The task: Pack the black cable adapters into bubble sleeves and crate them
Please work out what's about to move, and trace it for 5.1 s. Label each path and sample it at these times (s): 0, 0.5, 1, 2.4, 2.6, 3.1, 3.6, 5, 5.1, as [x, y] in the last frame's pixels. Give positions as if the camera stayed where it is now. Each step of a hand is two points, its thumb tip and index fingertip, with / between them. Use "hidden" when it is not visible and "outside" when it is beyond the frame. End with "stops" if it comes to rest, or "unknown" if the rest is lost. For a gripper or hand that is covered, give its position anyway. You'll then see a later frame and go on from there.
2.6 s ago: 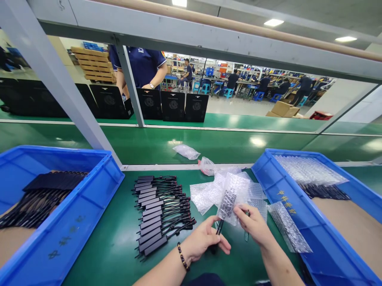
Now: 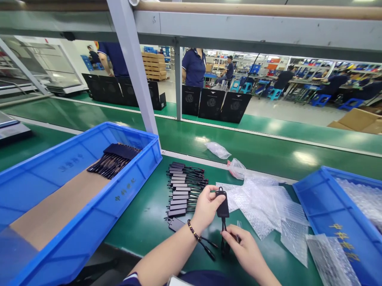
black cable adapter: [222, 204] [228, 214] [229, 215] [229, 215] [225, 211] [234, 206] [240, 216] [247, 211] [252, 209]
clear bubble sleeve: hidden hidden hidden hidden [270, 199] [276, 201] [285, 209] [257, 206] [264, 209]
green utility knife: [235, 238] hidden hidden hidden hidden hidden [318, 244] [271, 237] [277, 238]
left hand: [225, 195]/[219, 191] [223, 200]/[235, 213] [225, 203]/[231, 215] [226, 204]/[229, 215] [225, 203]/[226, 213] [236, 219]/[236, 215] [240, 232]/[244, 223] [246, 231]/[247, 226] [248, 236]/[247, 224]
right hand: [222, 230]/[230, 245] [249, 217]/[247, 222] [240, 210]/[239, 217] [241, 211]/[247, 227] [239, 215]/[246, 228] [278, 209]/[280, 207] [317, 215]/[315, 217] [255, 212]/[260, 225] [255, 214]/[262, 227]

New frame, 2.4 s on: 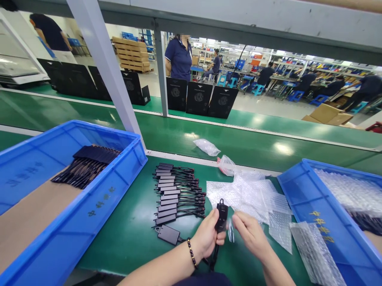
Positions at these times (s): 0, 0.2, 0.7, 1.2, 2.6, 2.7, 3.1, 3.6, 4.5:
black cable adapter: [307, 250] [307, 250] [307, 250] [307, 250] [307, 250] [307, 250] [307, 250] [307, 250] [309, 239]
clear bubble sleeve: [315, 253] [315, 253] [315, 253] [315, 253] [315, 253] [315, 253] [315, 253] [315, 253] [307, 235]
black cable adapter: [221, 218] [217, 214] [226, 208] [232, 219] [239, 212] [243, 209] [229, 219] [227, 215] [229, 218]
clear bubble sleeve: hidden [260, 196] [265, 197] [277, 208] [250, 208] [257, 212] [239, 232] stops
green utility knife: hidden hidden hidden [307, 238] [263, 236] [269, 237] [255, 247] [257, 240] [267, 254]
left hand: [218, 206]/[221, 217] [217, 206]/[218, 215] [229, 221]/[229, 217] [234, 236]/[237, 225] [239, 235]/[239, 227] [241, 240]/[240, 225] [238, 238]/[239, 228] [239, 234]/[239, 228] [233, 226]/[221, 202]
right hand: [234, 213]/[240, 229] [231, 215]/[238, 228] [267, 204]/[269, 201] [306, 211]/[303, 212] [247, 213]/[252, 225] [248, 215]/[255, 227] [235, 231]/[242, 240] [257, 235]/[257, 233] [314, 256]/[315, 239]

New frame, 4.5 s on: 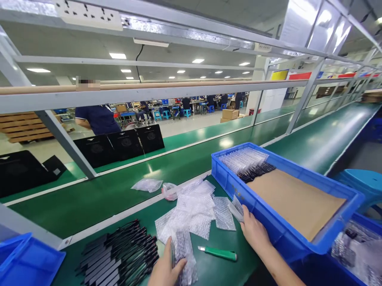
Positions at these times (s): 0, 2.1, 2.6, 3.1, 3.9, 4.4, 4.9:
black cable adapter: [238, 211] [227, 168] [228, 169] hidden hidden [226, 162] hidden
clear bubble sleeve: [237, 209] [227, 166] [228, 168] hidden hidden [226, 160] hidden
bubble-wrapped black adapter: [239, 206] [228, 167] hidden hidden hidden [228, 159] hidden
left hand: [182, 254]/[171, 237] [227, 163]/[225, 162] [227, 165]/[224, 165] [228, 161]/[225, 161] [225, 158]/[223, 156] [225, 156]/[222, 154] [227, 161]/[224, 159]
right hand: [245, 221]/[241, 207] [228, 171]/[227, 168] [226, 171]/[225, 170] [226, 168]/[224, 172] [225, 165]/[227, 168] [228, 166]/[227, 164] [227, 169]/[225, 167]

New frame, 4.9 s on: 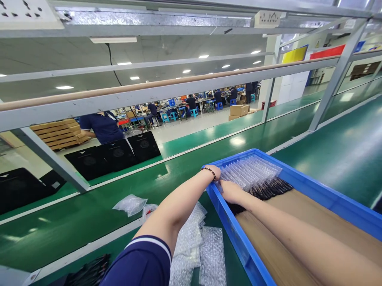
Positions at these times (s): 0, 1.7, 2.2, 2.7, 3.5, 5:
black cable adapter: hidden outside [273, 258] hidden hidden hidden
clear bubble sleeve: hidden outside [269, 249] hidden hidden hidden
left hand: [222, 178]/[220, 174] outside unknown
right hand: [220, 192]/[219, 187] outside [283, 262]/[292, 271] unknown

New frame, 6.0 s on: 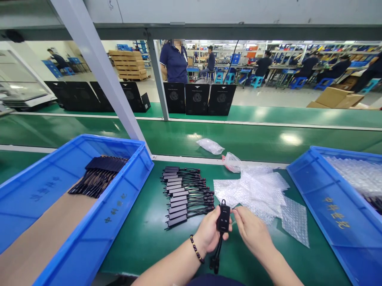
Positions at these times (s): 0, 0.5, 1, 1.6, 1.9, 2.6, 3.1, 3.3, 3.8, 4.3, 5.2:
black cable adapter: [224, 218] [225, 219] [225, 219] [224, 219] [224, 219] [215, 213] [242, 234] [256, 245] [249, 225] [258, 227] [253, 221]
clear bubble sleeve: [295, 220] [295, 220] [295, 220] [295, 220] [295, 220] [295, 220] [299, 228] [277, 226] [266, 222] [278, 229] [266, 238]
green utility knife: hidden hidden hidden hidden hidden hidden [309, 246] [294, 251] [294, 270] [328, 279] [311, 257]
left hand: [219, 204]/[231, 212] [220, 205]/[229, 212] [221, 205]/[228, 212] [220, 205]/[227, 211] [221, 206]/[228, 211] [226, 235]/[225, 209] [252, 255]/[250, 246] [267, 273]/[267, 252] [269, 249]/[258, 227] [273, 255]/[269, 239] [286, 254]/[282, 246]
right hand: [235, 212]/[235, 219] [232, 210]/[235, 222] [232, 209]/[236, 222] [233, 209]/[235, 221] [231, 208]/[235, 221] [251, 217]/[253, 217] [294, 237]/[292, 243] [278, 242]/[278, 245] [274, 250]/[274, 255] [287, 237]/[288, 251] [277, 244]/[280, 253]

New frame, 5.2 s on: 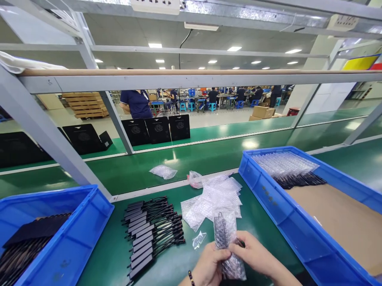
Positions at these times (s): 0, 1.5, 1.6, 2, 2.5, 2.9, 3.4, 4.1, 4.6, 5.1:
black cable adapter: [221, 233] [270, 219] stops
clear bubble sleeve: [228, 245] [271, 218] stops
black cable adapter: [141, 267] [141, 267] [141, 267] [141, 267] [142, 274] [159, 237] [179, 232] [187, 237] [188, 237] [182, 233]
green utility knife: [240, 243] [337, 212] [320, 207] [216, 258] [211, 242] [187, 255] [197, 252] hidden hidden [227, 235]
right hand: [227, 245]/[232, 252] [318, 207]/[324, 220] [304, 202]/[305, 212] [201, 251]/[196, 249] [205, 241]/[201, 240] [178, 253]/[174, 250] [185, 254]/[194, 263] [192, 225]/[197, 233] [191, 223]/[198, 235] [200, 229]/[205, 237]

